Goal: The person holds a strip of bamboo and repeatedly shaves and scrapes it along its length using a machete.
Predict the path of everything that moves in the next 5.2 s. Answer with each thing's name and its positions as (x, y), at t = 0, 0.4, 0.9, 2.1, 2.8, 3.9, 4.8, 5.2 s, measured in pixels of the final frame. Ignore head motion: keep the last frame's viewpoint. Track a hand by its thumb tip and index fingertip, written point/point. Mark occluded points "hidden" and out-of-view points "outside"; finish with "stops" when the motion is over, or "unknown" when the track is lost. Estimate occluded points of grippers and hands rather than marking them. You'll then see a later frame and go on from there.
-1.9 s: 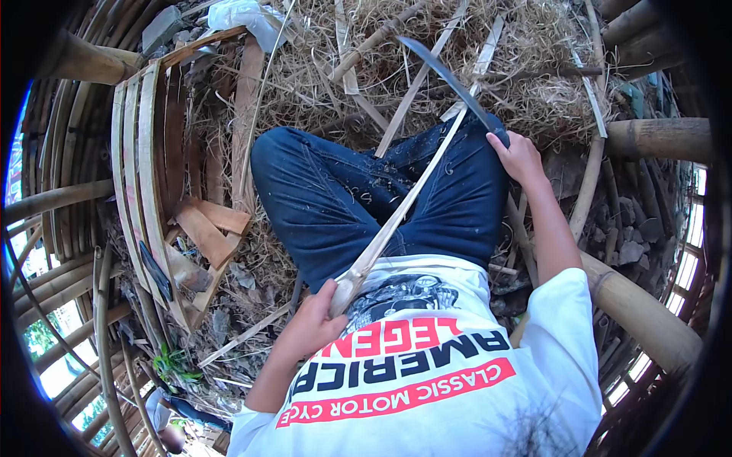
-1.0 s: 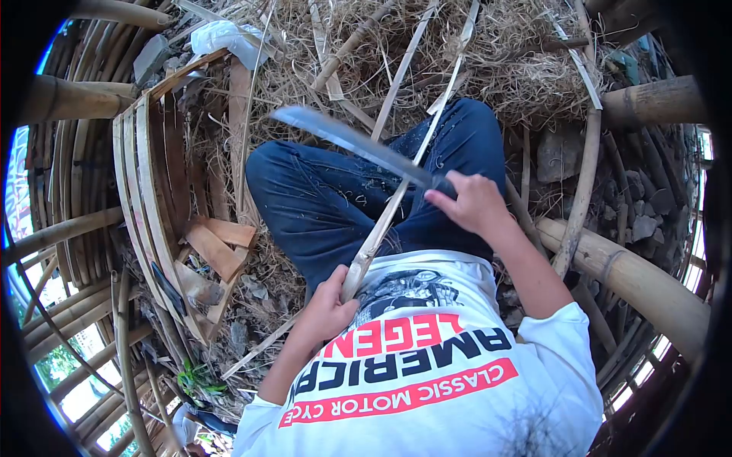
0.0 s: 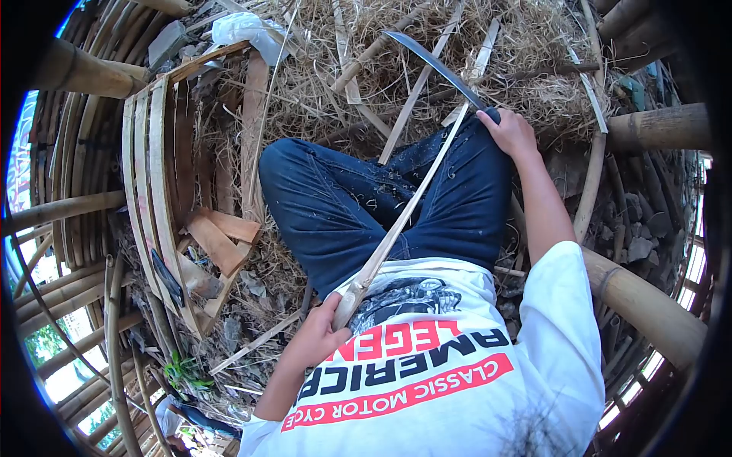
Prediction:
machete with dark handle: (450, 77) (447, 87) (365, 196) (430, 119) (357, 207) (436, 109) (451, 83) (419, 129)
long tapered bamboo strip: (414, 200) (418, 182) (429, 163) (425, 177) (425, 173) (414, 196) (409, 200) (422, 181)
left hand: (347, 331)/(345, 301) (351, 314)/(345, 293) (376, 287)/(359, 270) (368, 306)/(357, 288) (377, 291)/(365, 272) (354, 331)/(344, 308) (344, 334)/(334, 316) (370, 312)/(359, 288)
right hand: (478, 113)/(498, 120) (468, 133)/(489, 145) (420, 238)/(445, 232) (461, 163)/(481, 172) (420, 249)/(445, 241) (467, 148)/(486, 156) (471, 127)/(492, 136) (452, 190)/(473, 197)

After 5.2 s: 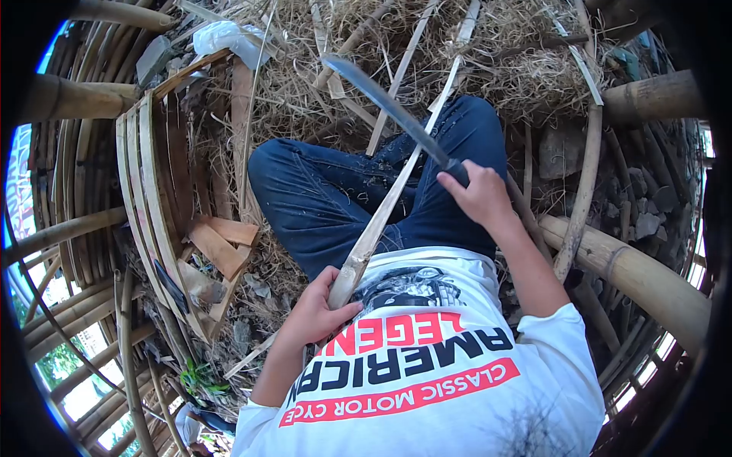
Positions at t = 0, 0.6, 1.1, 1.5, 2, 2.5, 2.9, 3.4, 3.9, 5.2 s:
machete with dark handle: (400, 117) (340, 212) (370, 162) (404, 120) (420, 77) (421, 72) (366, 148) (337, 207) (342, 189) (343, 176)
long tapered bamboo strip: (407, 169) (413, 157) (413, 161) (410, 174) (401, 191) (394, 182) (403, 153) (411, 147) (404, 157) (394, 172)
left hand: (363, 307)/(351, 283) (371, 292)/(356, 269) (368, 293)/(356, 272) (362, 304)/(348, 285) (350, 332)/(334, 312) (343, 326)/(327, 307) (358, 288)/(342, 267) (368, 280)/(352, 259) (360, 292)/(344, 273) (348, 305)/(335, 284)
right hand: (439, 176)/(464, 181) (406, 252)/(436, 240) (430, 204)/(457, 200) (441, 159)/(466, 163) (454, 109)/(479, 115) (446, 119)/(472, 124) (416, 211)/(444, 207) (402, 243)/(431, 231) (407, 229)/(437, 219) (402, 226)/(431, 223)

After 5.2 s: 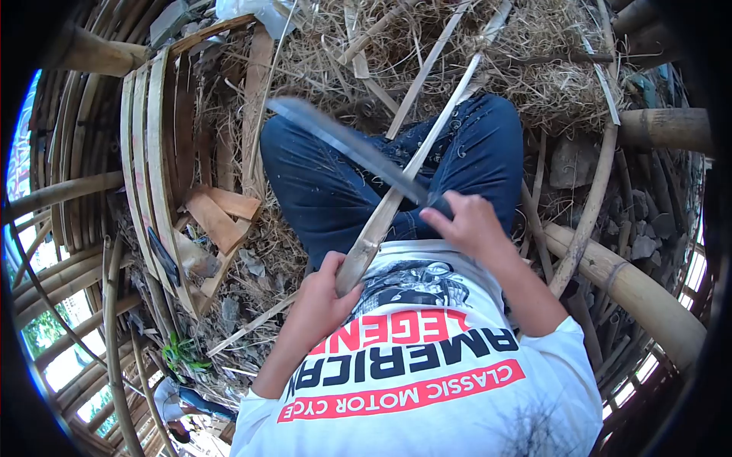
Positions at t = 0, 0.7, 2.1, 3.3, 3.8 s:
machete with dark handle: (366, 155) (412, 119) (438, 88) (472, 88) (474, 94)
long tapered bamboo strip: (420, 158) (422, 164) (414, 157) (392, 145) (393, 147)
left hand: (357, 290)/(346, 267) (361, 301)/(346, 277) (332, 305)/(321, 282) (288, 287)/(294, 259) (291, 280)/(303, 251)
right hand: (422, 214)/(449, 214) (456, 162)/(479, 169) (461, 152)/(479, 150) (503, 114)/(483, 129) (497, 118)/(478, 134)

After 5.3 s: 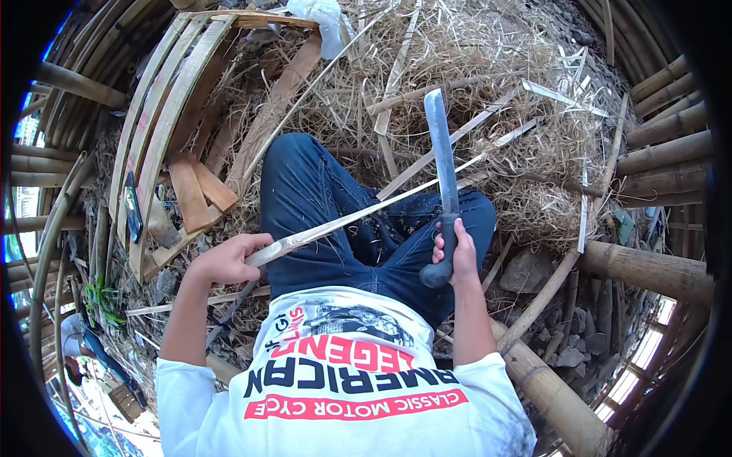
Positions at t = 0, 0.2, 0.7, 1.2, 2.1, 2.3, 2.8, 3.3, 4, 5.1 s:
machete with dark handle: (447, 186) (441, 186) (452, 184) (446, 185) (427, 194) (428, 193) (435, 190) (432, 193) (437, 203) (432, 206)
left hand: (255, 275)/(272, 258) (259, 276)/(275, 259) (263, 274)/(277, 257) (265, 271)/(280, 253) (266, 269)/(283, 251) (266, 269)/(283, 252) (271, 270)/(287, 253) stops
right hand: (459, 217)/(439, 225) (452, 217)/(430, 226) (460, 215)/(438, 221) (457, 215)/(436, 223) (441, 225)/(420, 234) (445, 223)/(422, 230) (445, 221)/(423, 227) (444, 223)/(422, 231) (448, 226)/(428, 233) (444, 227)/(421, 236)

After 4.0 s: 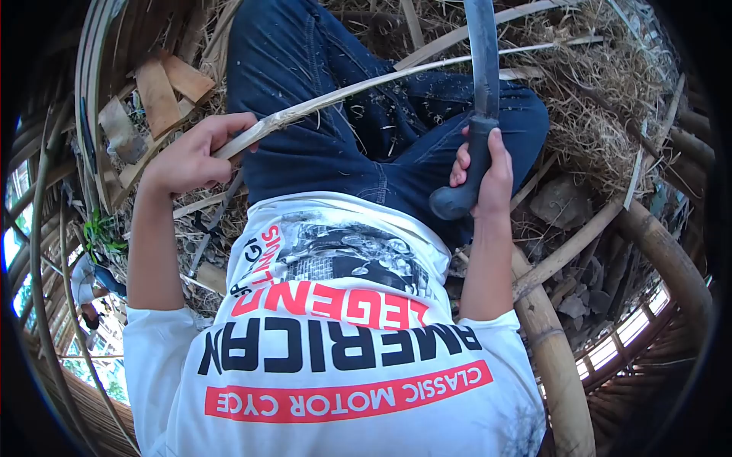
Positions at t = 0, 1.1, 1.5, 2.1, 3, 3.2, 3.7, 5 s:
machete with dark handle: (486, 89) (479, 91) (470, 93) (479, 95) (454, 102) (454, 104) (451, 111) (419, 122)
left hand: (224, 174)/(254, 148) (225, 172)/(252, 150) (227, 174)/(254, 150) (233, 173)/(261, 148) (235, 175)/(258, 150) (236, 175)/(259, 150) (238, 170)/(262, 148) (239, 158)/(263, 137)
right hand: (498, 125)/(466, 129) (493, 125)/(457, 131) (485, 130)/(450, 139) (488, 133)/(453, 141) (474, 138)/(435, 147) (475, 140)/(437, 148) (472, 149)/(437, 159) (442, 159)/(406, 176)

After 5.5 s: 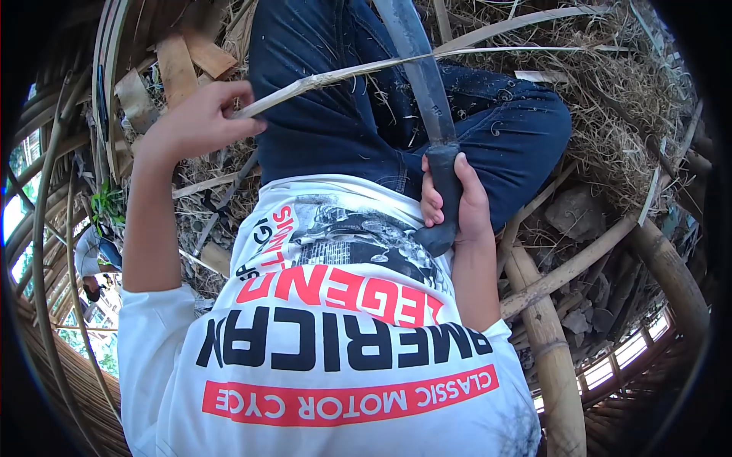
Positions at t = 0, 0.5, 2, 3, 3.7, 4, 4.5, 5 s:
machete with dark handle: (435, 110) (443, 121) (448, 123) (436, 116) (424, 107) (421, 105) (420, 99) (604, 91)
long tapered bamboo strip: (400, 61) (392, 50) (383, 36) (381, 43) (377, 34) (375, 32) (371, 30) (405, 56)
left hand: (252, 128)/(248, 115) (242, 112)/(232, 111) (234, 94)/(226, 84) (244, 94)/(230, 86) (245, 90)/(227, 86) (245, 94)/(231, 91) (247, 94)/(236, 94) (259, 122)/(243, 118)
right hand: (461, 150)/(424, 166) (470, 164)/(437, 178) (467, 169)/(432, 186) (463, 159)/(426, 179) (462, 139)/(418, 170) (460, 137)/(416, 168) (456, 130)/(419, 163) (478, 185)/(512, 165)

